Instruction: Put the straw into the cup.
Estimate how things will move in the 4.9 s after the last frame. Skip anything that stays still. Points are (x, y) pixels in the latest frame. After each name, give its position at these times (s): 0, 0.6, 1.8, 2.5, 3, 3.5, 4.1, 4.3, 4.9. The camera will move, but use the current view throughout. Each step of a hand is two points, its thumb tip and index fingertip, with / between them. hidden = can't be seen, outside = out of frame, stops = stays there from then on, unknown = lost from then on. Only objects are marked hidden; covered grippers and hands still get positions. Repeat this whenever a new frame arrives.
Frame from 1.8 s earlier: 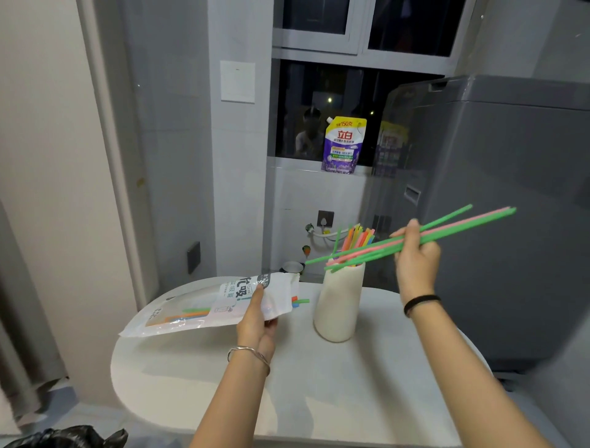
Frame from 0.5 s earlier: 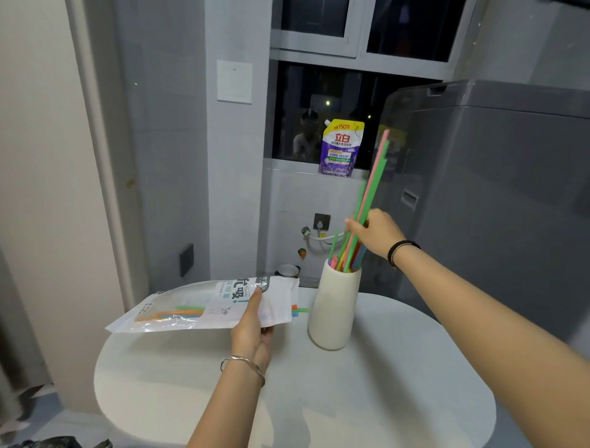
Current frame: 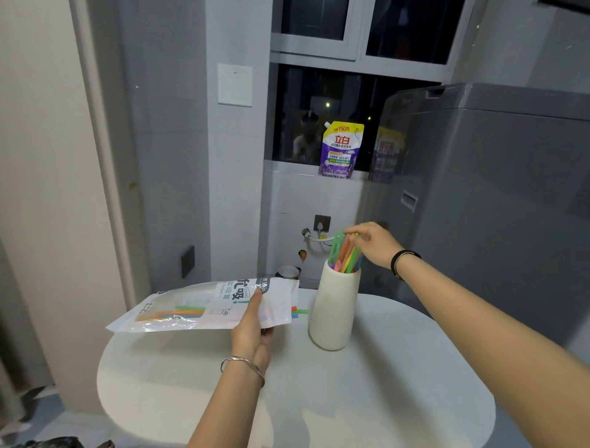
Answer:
white plastic straw wrapper: (210, 307) (208, 309) (198, 301) (185, 273) (185, 315) (202, 307) (206, 303) stops
bunch of yellow, pink and green straws: (221, 312) (219, 315) (216, 308) (212, 291) (273, 312) (337, 308) (420, 208) (389, 214) (347, 258)
bunch of orange, blue and red straws: (212, 315) (211, 318) (206, 311) (202, 290) (212, 325) (228, 319) (232, 313) stops
left hand: (264, 288)/(258, 288) (263, 291)/(258, 291) (261, 290)/(252, 289) (259, 285)/(247, 286) (242, 298)/(241, 296) (260, 295)/(255, 296) (263, 288)/(259, 287) stops
right hand: (351, 232)/(344, 232) (324, 257)/(364, 235) (339, 281)/(337, 278) (296, 320)/(292, 329) (331, 287)/(332, 300) (333, 284)/(323, 299) (403, 193)/(389, 221) (373, 201)/(368, 228) (340, 226)/(356, 188)

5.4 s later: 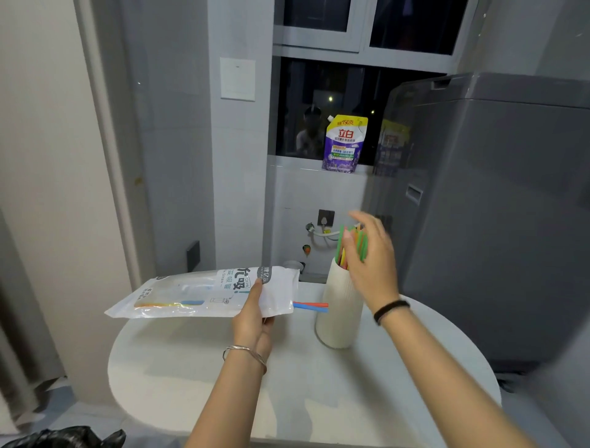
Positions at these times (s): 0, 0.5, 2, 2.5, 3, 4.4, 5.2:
white plastic straw wrapper: (208, 294) (252, 238) (217, 244) (212, 291) (226, 294) (228, 283) (230, 284)
bunch of orange, blue and red straws: (232, 304) (257, 263) (256, 295) (294, 315) (352, 313) (371, 219) (351, 249)
left hand: (262, 280)/(257, 280) (300, 281)/(288, 276) (251, 267)/(248, 265) (247, 292)/(245, 290) (258, 291)/(260, 290) (255, 279)/(256, 275) (257, 280)/(258, 277)
right hand: (347, 230)/(348, 214) (308, 329)/(295, 327) (294, 323)/(294, 328) (307, 302)/(307, 308) (317, 294)/(315, 303) (358, 203)/(361, 217) (340, 242)/(343, 211)

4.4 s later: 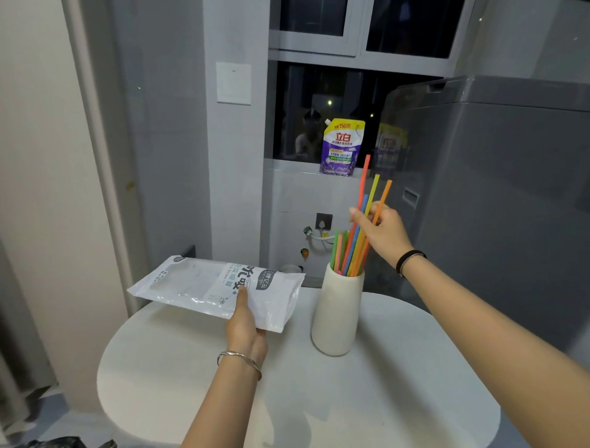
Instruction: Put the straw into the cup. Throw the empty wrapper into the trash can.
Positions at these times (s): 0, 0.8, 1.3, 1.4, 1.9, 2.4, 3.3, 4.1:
white plastic straw wrapper: (219, 289) (222, 290) (222, 289) (223, 288) (253, 279) (259, 325) outside outside
bunch of orange, blue and red straws: (362, 224) (344, 254) (344, 259) (345, 262) (345, 262) (345, 262) hidden hidden
left hand: (247, 285)/(249, 281) (249, 287)/(251, 283) (251, 286)/(252, 283) (251, 285)/(252, 281) (266, 286)/(273, 281) (222, 314)/(196, 262) outside outside
right hand: (351, 207)/(355, 221) (334, 247)/(337, 215) (323, 237)/(331, 213) (327, 249)/(333, 226) (327, 243)/(330, 225) (279, 337)/(288, 290) (120, 375)/(127, 348) (92, 419)/(96, 393)

